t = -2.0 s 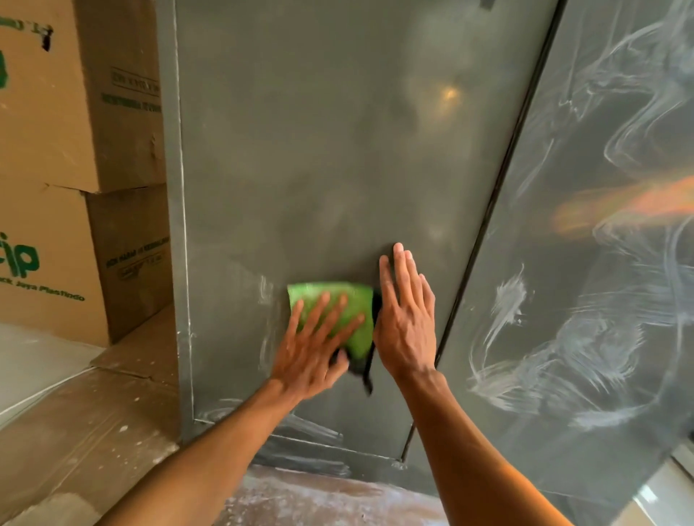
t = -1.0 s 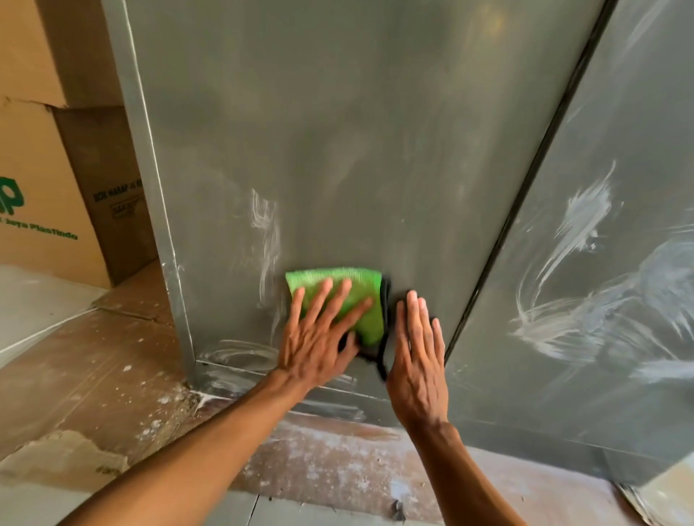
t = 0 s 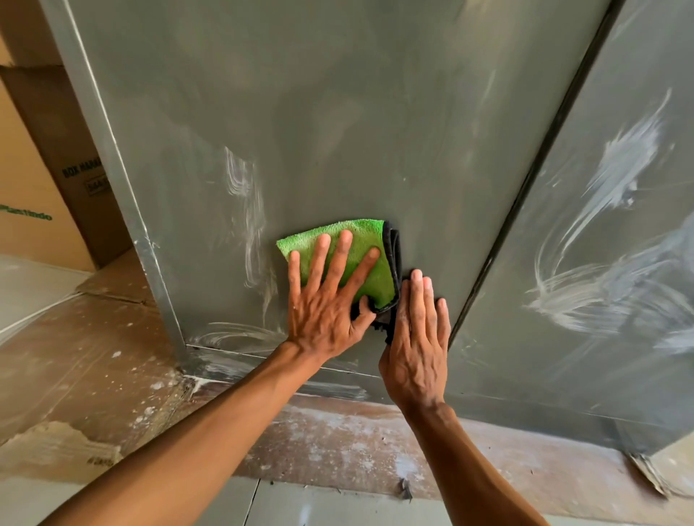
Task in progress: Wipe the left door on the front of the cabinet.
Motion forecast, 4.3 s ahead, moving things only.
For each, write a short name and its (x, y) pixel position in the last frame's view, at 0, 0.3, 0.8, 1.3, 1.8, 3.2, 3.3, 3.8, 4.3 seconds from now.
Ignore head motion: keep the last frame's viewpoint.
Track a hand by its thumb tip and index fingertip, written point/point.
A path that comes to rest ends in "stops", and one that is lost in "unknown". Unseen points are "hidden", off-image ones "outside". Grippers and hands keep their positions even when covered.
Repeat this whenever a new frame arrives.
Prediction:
green cloth with black trim: (342, 269) (348, 253) (394, 93) (358, 336) (343, 381) (262, 238) (254, 183) (238, 260) (149, 112)
left hand: (367, 296)/(369, 246) (368, 279)/(382, 225) (437, 150)/(439, 69) (363, 354)/(383, 323) (340, 396)/(368, 380) (276, 266)/(286, 215) (269, 220)/(274, 156) (250, 287)/(256, 240) (187, 170)/(159, 99)
right hand: (413, 330)/(417, 281) (413, 320)/(423, 263) (444, 181)/(477, 130) (437, 370)/(423, 311) (395, 363)/(392, 331) (304, 272)/(330, 229) (296, 221)/(330, 176) (337, 287)/(320, 226) (252, 193)/(229, 113)

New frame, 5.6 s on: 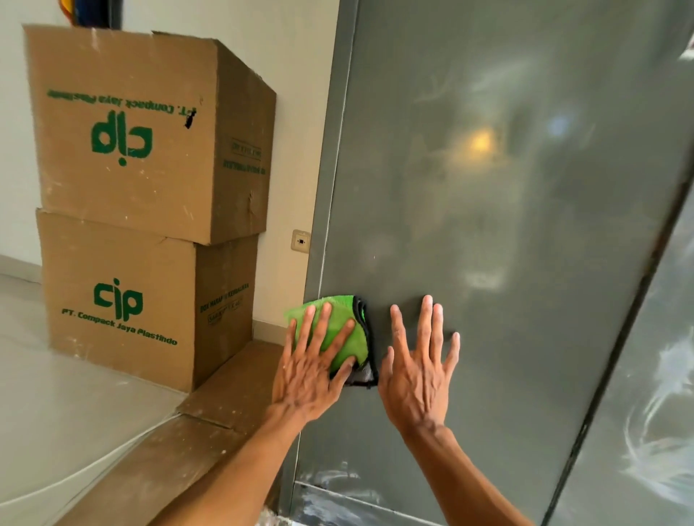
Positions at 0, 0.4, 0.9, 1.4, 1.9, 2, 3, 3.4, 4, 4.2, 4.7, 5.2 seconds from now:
green cloth with black trim: (333, 337) (357, 182) (382, 347) (349, 451) (323, 493) (318, 498) (308, 500) (304, 500) outside outside outside (397, 514)
left hand: (347, 356)/(342, 317) (376, 208)/(374, 161) (401, 378)/(404, 337) (378, 471)/(366, 435) (344, 502)/(294, 486) (338, 508)/(288, 499) unknown
right hand: (395, 355)/(402, 310) (412, 262)/(428, 219) (444, 351)/(450, 310) (398, 459)/(400, 410) (376, 483)/(378, 438) (382, 488)/(377, 442) unknown

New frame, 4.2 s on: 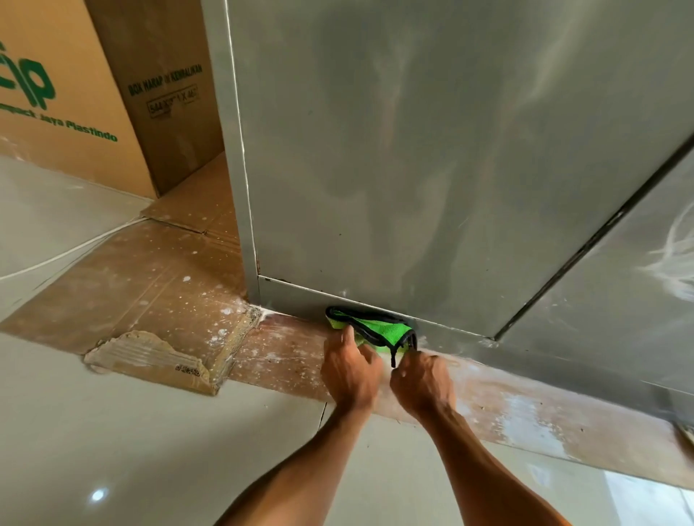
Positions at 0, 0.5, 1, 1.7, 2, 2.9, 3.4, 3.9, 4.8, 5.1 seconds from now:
green cloth with black trim: (372, 331) (372, 327) (363, 305) (387, 331) (472, 363) (386, 337) (446, 355) (467, 349) (637, 166) (650, 79)
left hand: (368, 354)/(357, 340) (308, 312)/(297, 284) (308, 323)/(284, 282) (323, 336)/(297, 290) (349, 329)/(308, 291) (324, 324)/(298, 290) (325, 335)/(297, 293) (361, 333)/(327, 289) (436, 206)/(413, 113) (447, 150)/(418, 52)
right hand: (408, 368)/(403, 373) (335, 326)/(373, 323) (344, 301)/(348, 319) (372, 331)/(385, 331) (444, 349)/(476, 356) (379, 334)/(401, 335) (431, 357)/(438, 358) (461, 346)/(477, 340) (608, 135)/(626, 128) (541, 113)/(579, 78)

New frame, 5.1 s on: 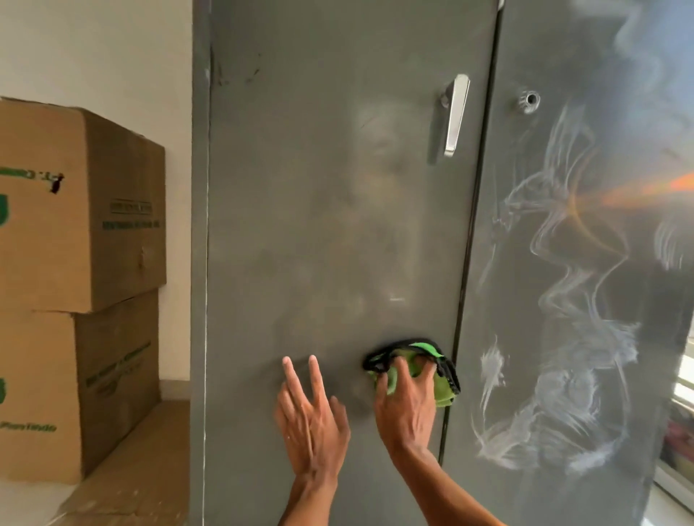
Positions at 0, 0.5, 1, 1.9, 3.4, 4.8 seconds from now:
green cloth with black trim: (413, 371) (402, 393) (405, 381) (431, 353) (471, 328) (478, 475)
left hand: (338, 413)/(310, 368) (342, 405)/(321, 365) (342, 407)/(328, 364) (369, 404)/(356, 355) (423, 411)/(417, 372) (424, 509)/(428, 443)
right hand: (377, 389)/(386, 374) (376, 435)/(378, 403) (381, 435)/(383, 389) (424, 409)/(415, 360) (461, 366)/(463, 335) (482, 510)/(461, 474)

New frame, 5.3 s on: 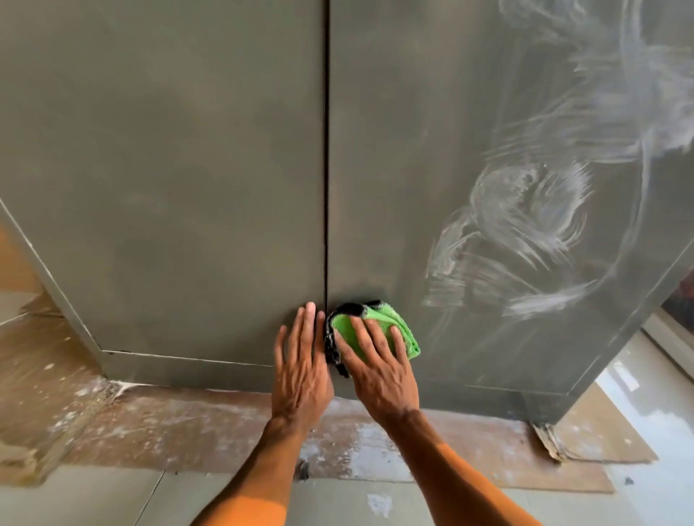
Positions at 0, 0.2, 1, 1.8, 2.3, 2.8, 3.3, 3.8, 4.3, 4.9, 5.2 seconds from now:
green cloth with black trim: (371, 335) (377, 378) (386, 395) (405, 397) (475, 408) (500, 410) (602, 434) (480, 410) (501, 365) (507, 383) (530, 363)
left hand: (314, 358)/(311, 310) (321, 407)/(321, 354) (340, 413)/(339, 352) (364, 437)/(380, 376) (393, 441)/(414, 381) (442, 436)/(465, 384) (432, 420)/(467, 380) (408, 401)/(440, 363) (368, 384)/(389, 340) (368, 377)/(377, 323) (381, 374)/(397, 320)
right hand: (365, 363)/(340, 327) (388, 413)/(349, 375) (394, 423)/(370, 410) (408, 424)/(388, 405) (493, 437)/(460, 406) (513, 436)/(493, 411) (574, 440)/(587, 432) (460, 418)/(459, 421) (472, 370)/(490, 368) (502, 388)/(530, 390) (513, 377)/(534, 367)

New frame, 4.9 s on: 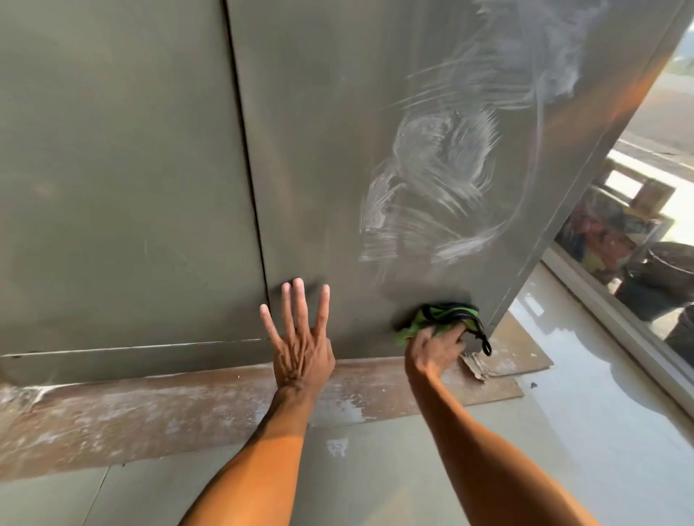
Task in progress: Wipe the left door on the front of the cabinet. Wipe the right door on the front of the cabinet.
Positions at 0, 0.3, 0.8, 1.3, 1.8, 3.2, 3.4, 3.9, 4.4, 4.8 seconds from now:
green cloth with black trim: (442, 322) (460, 301) (495, 293) (386, 293) (324, 265) (369, 190) (385, 204) (389, 208) (388, 179) (370, 150)
left hand: (317, 336)/(320, 283) (329, 331)/(339, 277) (336, 324)/(350, 271) (320, 317)/(321, 265) (304, 305)/(280, 266) (340, 236)/(318, 182) (352, 229)/(325, 187) (342, 202)/(320, 197) (418, 172)/(380, 157) (408, 151)/(356, 143)
right hand: (438, 327)/(461, 325) (447, 316)/(463, 304) (484, 298)/(504, 288) (382, 317)/(386, 295) (339, 297)/(326, 267) (379, 201)/(375, 184) (400, 201)/(422, 169) (418, 187)/(422, 175) (441, 157)/(459, 164) (450, 120)/(447, 112)

